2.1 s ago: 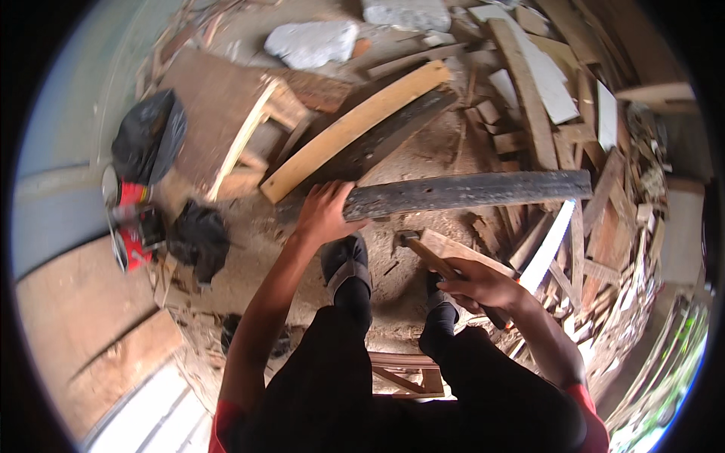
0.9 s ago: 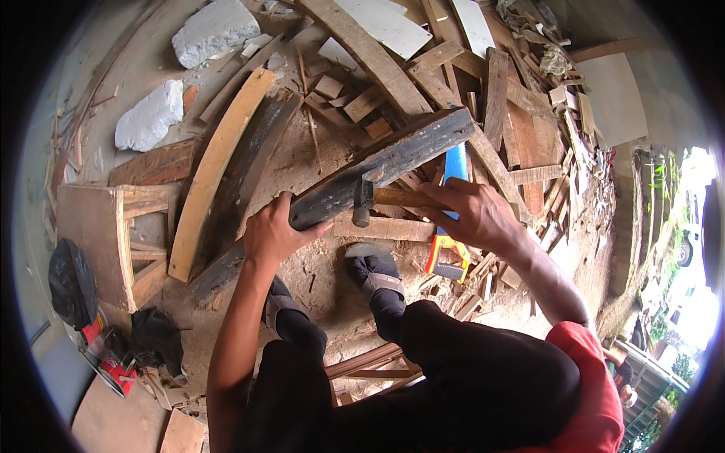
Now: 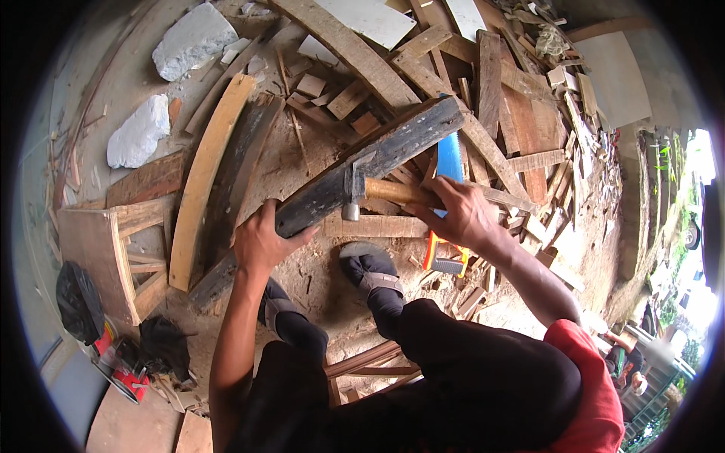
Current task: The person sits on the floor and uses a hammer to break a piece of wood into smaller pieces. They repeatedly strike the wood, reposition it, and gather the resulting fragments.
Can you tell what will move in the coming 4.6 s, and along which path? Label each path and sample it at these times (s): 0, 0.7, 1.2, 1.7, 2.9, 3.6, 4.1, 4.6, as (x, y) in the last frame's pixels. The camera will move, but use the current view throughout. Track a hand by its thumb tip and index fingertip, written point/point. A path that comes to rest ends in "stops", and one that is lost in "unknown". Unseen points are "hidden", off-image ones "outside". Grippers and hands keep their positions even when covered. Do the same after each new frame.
claw hammer with wooden handle: (394, 193) (400, 204) (411, 199) (401, 195) (385, 188) (370, 156) (381, 181) (381, 163)
long dark weathered plank: (328, 190) (343, 181) (321, 209) (268, 221) (283, 220) (278, 250) (277, 246) (258, 246)
short wooden block: hidden hidden (345, 133) (274, 133) (284, 150) (305, 168) (315, 167) (278, 150)
short wooden block: hidden hidden (364, 136) (295, 141) (301, 160) (320, 182) (327, 182) (294, 163)
left hand: (314, 228)/(278, 207) (331, 208)/(307, 160) (330, 233)/(301, 209) (277, 235)/(256, 214) (287, 241)/(253, 221) (295, 249)/(264, 226) (300, 244)/(268, 226) (270, 245)/(259, 238)
right hand: (414, 212)/(425, 190) (410, 218)/(401, 228) (407, 226)/(416, 214) (402, 225)/(407, 216) (389, 214)/(397, 202) (410, 193)/(389, 182) (395, 227)/(386, 190) (382, 199)/(389, 176)

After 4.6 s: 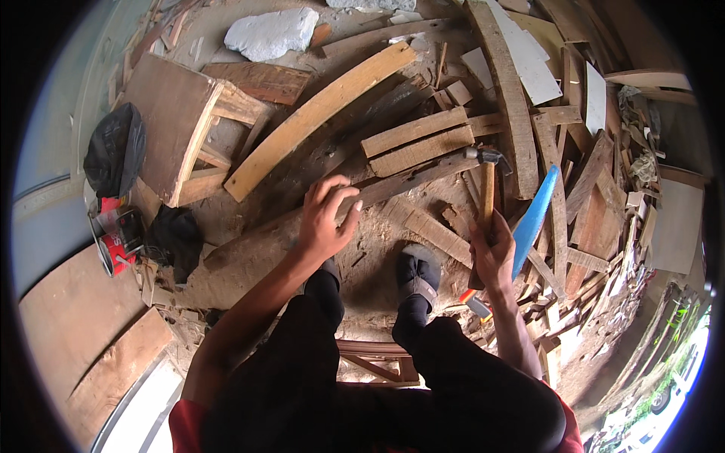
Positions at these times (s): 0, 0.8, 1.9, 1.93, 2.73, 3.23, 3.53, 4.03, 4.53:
claw hammer with wooden handle: (487, 195) (474, 134) outside outside (377, 287) (364, 225) (366, 259) (343, 288) (363, 305)
long dark weathered plank: (346, 202) (326, 211) (134, 196) (121, 191) (93, 275) (82, 83) (74, 169) hidden (48, 162)
short wooden block: (415, 131) (417, 130) (347, 199) (347, 194) (344, 225) (340, 203) (325, 193) (344, 189) (336, 199)
short wooden block: (421, 151) (423, 154) (307, 331) (307, 331) (295, 376) (282, 328) (254, 328) (264, 322) (266, 343)
left hand: (359, 207)/(351, 196) (279, 211)/(287, 214) (258, 279)/(210, 147) (252, 284)/(208, 156) outside/(122, 118) unknown
right hand: (474, 224)/(486, 208) (471, 157)/(485, 143) outside/(524, 447) outside/(495, 428) (388, 328)/(398, 311) (381, 272)/(394, 264) (358, 311)/(365, 296) (331, 328)/(339, 306) (332, 341)/(339, 303)

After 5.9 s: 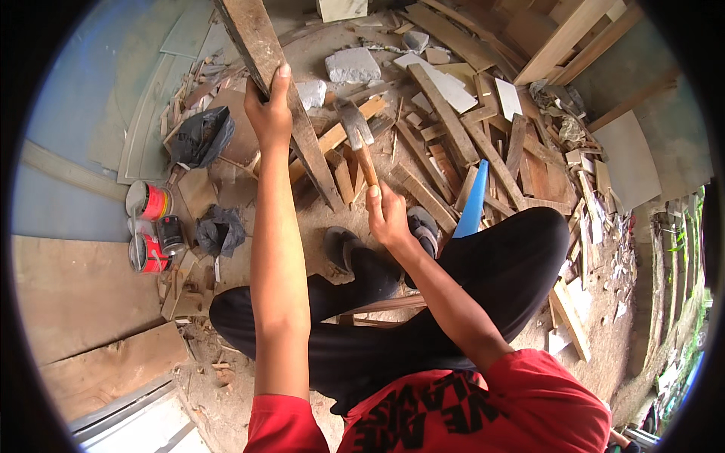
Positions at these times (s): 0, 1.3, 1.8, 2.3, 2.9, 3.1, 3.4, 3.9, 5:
claw hammer with wooden handle: (365, 156) (406, 178) (378, 185) (364, 188) (393, 167) (378, 189) (426, 152) (423, 161) (352, 199)
long dark weathered plank: (283, 96) (272, 106) (244, 137) (285, 93) (315, 76) (328, 78) (313, 90) (305, 99) (262, 107)
short wooden block: (359, 179) (387, 157) stops
short wooden block: (343, 181) (349, 181) (344, 189) (356, 191) (361, 185) (366, 185) (357, 181) (353, 186) (340, 202)
left hand: (285, 67)/(277, 65) (264, 94)/(264, 84) (228, 126)/(245, 106) (270, 52)/(256, 63) (326, 35)/(297, 49) (329, 31)/(299, 43) (314, 35)/(285, 50) (281, 54)/(300, 48) (238, 73)/(239, 74)
right hand: (368, 190)/(373, 199) (407, 196)/(416, 211) (383, 207)/(391, 222) (373, 213)/(379, 223) (393, 199)/(390, 216) (387, 211)/(391, 223) (420, 192)/(402, 207) (416, 190)/(409, 204) (366, 223)/(372, 212)

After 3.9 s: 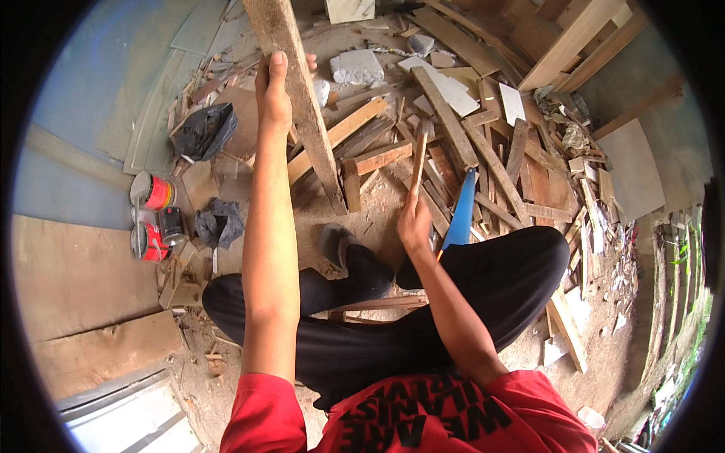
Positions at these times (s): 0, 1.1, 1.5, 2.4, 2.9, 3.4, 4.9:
claw hammer with wooden handle: (419, 162) (349, 198) (346, 206) (372, 191) (374, 191) (375, 189) (353, 183)
long dark weathered plank: (300, 96) (261, 104) (244, 121) (281, 92) (274, 100) (271, 113) (265, 115)
short wooden block: (351, 185) (338, 201) (337, 189) (349, 200) stops
left hand: (277, 53)/(298, 48) (239, 71)/(241, 72) (205, 83)/(220, 79) (298, 53)/(295, 55) (289, 74)/(279, 72) (276, 79)/(271, 72) (236, 65)/(237, 63)
right hand: (411, 190)/(404, 204) (362, 222)/(368, 211) (350, 218)/(356, 208) (385, 213)/(393, 203) (392, 213)/(399, 197) (396, 208)/(401, 194) (368, 205)/(383, 208)

